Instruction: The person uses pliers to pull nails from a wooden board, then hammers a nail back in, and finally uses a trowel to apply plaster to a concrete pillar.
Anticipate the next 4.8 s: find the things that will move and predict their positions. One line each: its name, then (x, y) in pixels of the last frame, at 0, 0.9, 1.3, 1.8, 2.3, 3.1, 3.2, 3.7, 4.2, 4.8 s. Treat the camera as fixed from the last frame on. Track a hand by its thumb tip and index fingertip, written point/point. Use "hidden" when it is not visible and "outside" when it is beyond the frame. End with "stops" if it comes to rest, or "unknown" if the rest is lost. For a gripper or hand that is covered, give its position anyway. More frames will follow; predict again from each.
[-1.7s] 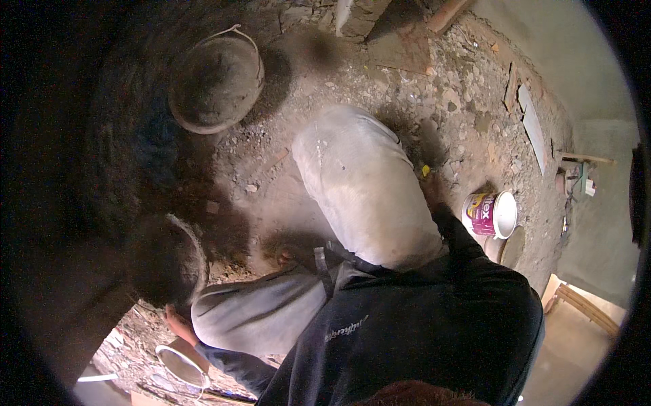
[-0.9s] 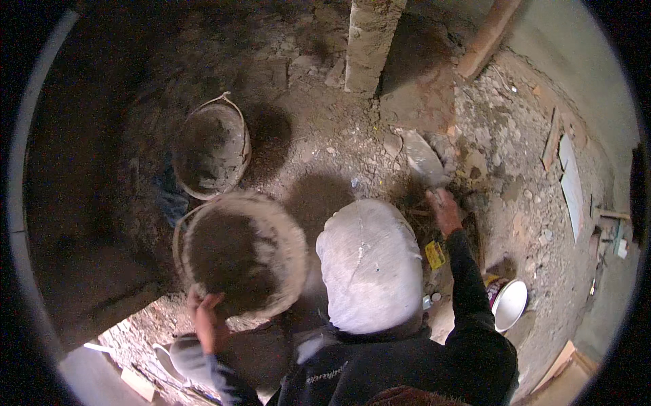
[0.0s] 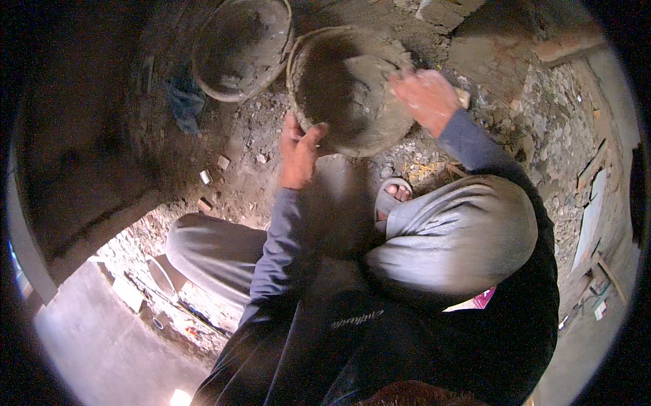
mortar-caked white bucket: (351, 91) (362, 91) (312, 125) (307, 130) (318, 129) (313, 125) stops
wooden-handled trowel: (381, 79) (381, 122) (449, 63) (462, 52) (385, 109) (395, 84) (396, 83) outside (443, 23) outside
left hand: (324, 125)/(315, 103) (337, 127)/(328, 110) (278, 167)/(272, 151) (275, 174)/(269, 159) (301, 167)/(286, 150) (297, 162)/(284, 146) (293, 162)/(280, 146) (293, 162)/(280, 143) (291, 162)/(282, 147) (297, 161)/(284, 148)
right hand: (397, 95)/(400, 84) (414, 147)/(415, 128) (470, 101)/(477, 84) (491, 54)/(488, 60) (442, 128)/(436, 96) (431, 123)/(443, 104) (442, 122)/(451, 106) (543, 20)/(542, 34) (473, 56)/(484, 49) (523, 38)/(542, 27)

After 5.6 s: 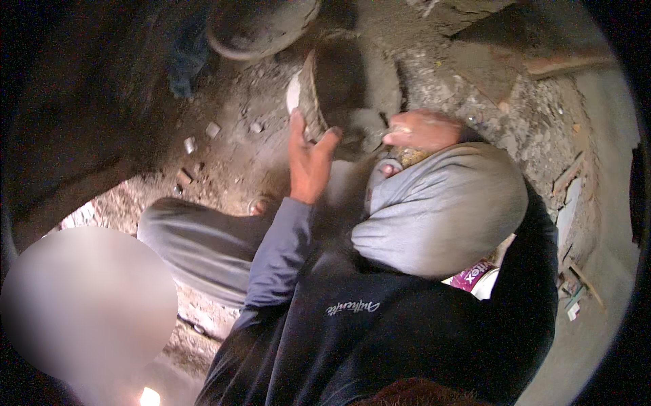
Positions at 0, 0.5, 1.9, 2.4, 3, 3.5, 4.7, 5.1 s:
wooden-handled trowel: (363, 128) (470, 63) hidden (369, 87) (377, 119) (435, 45) hidden hidden
left hand: (329, 132)/(303, 111) (306, 117)/(293, 101) (308, 120)/(295, 105) (346, 126)/(313, 107) unknown
right hand: (391, 144)/(397, 128) (519, 110)/(523, 99) (576, 40)/(588, 36) (392, 105)/(392, 91) (414, 129)/(406, 117) (473, 97)/(476, 75) unknown

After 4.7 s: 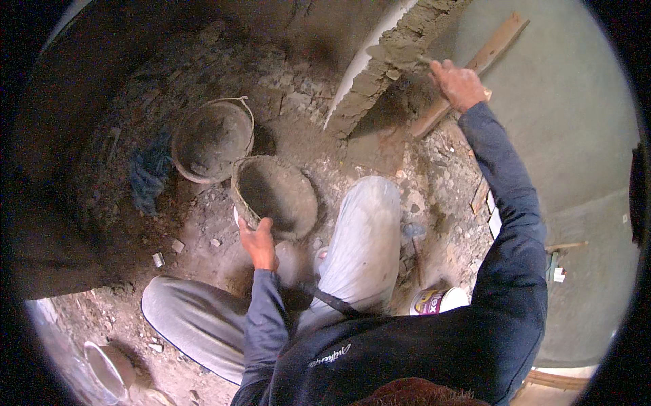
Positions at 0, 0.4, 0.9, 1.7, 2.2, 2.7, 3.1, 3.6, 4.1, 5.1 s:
wooden-handled trowel: (402, 55) (478, 14) (295, 201) (363, 143) (417, 84) (312, 177) (303, 219) (352, 154) (444, 68) (415, 64)
left hand: (266, 219)/(245, 212) (270, 218)/(247, 212) (283, 227)/(257, 219) (267, 222)/(253, 210) (271, 217)/(252, 208) (281, 227)/(265, 216) (285, 229)/(263, 217) (261, 226)/(246, 218) stops
right hand: (440, 76)/(439, 67) (485, 41)/(494, 35) (318, 201)/(316, 197) (395, 165)/(398, 148) (443, 94)/(444, 101) (350, 177)/(341, 165) (336, 217)/(327, 206) (389, 170)/(390, 155) (464, 78)/(460, 82) (437, 83)/(446, 75)

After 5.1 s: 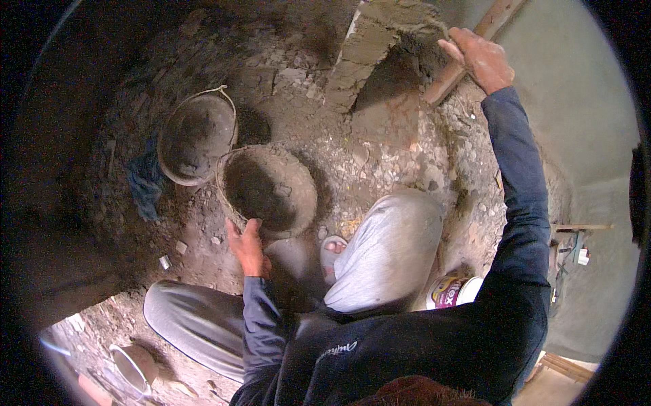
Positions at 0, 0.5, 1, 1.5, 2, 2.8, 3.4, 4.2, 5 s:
mortar-caked white bucket: (267, 191) (277, 192) (279, 192) (274, 191) (271, 189) (269, 192) (271, 190) (283, 191) (272, 190)
wooden-handled trowel: (415, 18) (316, 157) (302, 214) (363, 78) hidden hidden outside (306, 206) (399, 71)
left hand: (254, 221)/(237, 212) (269, 226)/(249, 214) (284, 221)/(255, 211) (265, 218)/(242, 204) (260, 215)/(237, 203) (257, 221)/(236, 210) (256, 222)/(239, 215) (288, 222)/(260, 209) (261, 216)/(242, 203)
right hand: (446, 41)/(456, 30) (353, 157)/(347, 142) (332, 214)/(332, 202) (399, 113)/(408, 105) outside unknown

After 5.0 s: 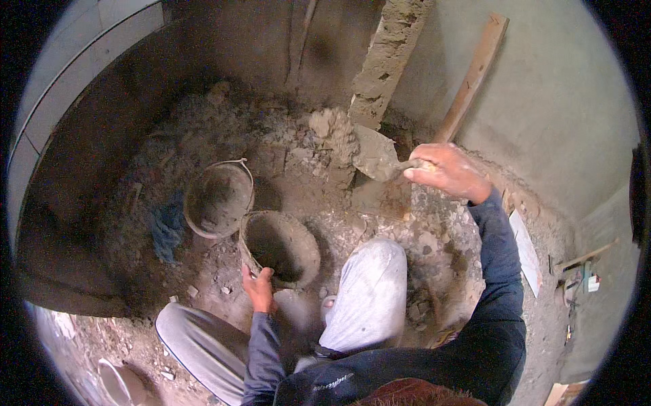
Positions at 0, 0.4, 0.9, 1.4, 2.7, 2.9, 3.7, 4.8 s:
wooden-handled trowel: (373, 153) (455, 18) (404, 55) outside (289, 222) (284, 248) (276, 141) (446, 20)
right hand: (411, 175)/(414, 164) (499, 32)/(494, 44) (451, 80)/(459, 71) (468, 2)/outside (307, 230)/(309, 228) (303, 258)/(304, 253) (330, 171)/(337, 162) (476, 32)/(486, 28)

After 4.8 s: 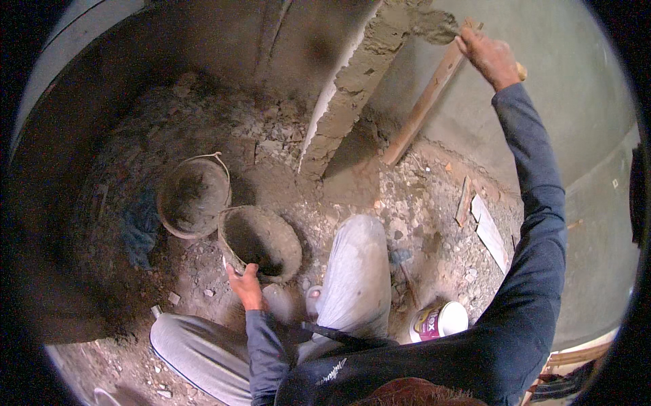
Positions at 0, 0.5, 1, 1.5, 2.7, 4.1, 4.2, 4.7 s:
wooden-handled trowel: (434, 26) (339, 135) (271, 244) (297, 181) (442, 24) (423, 50) (410, 50) (457, 2)
right hand: (460, 40)/(470, 37) (388, 145)/(396, 126) (286, 251)/(289, 249) (333, 199)/(338, 186) (474, 51)/(487, 54) (450, 71)/(461, 74) (450, 68)/(458, 69) (480, 11)/(487, 11)

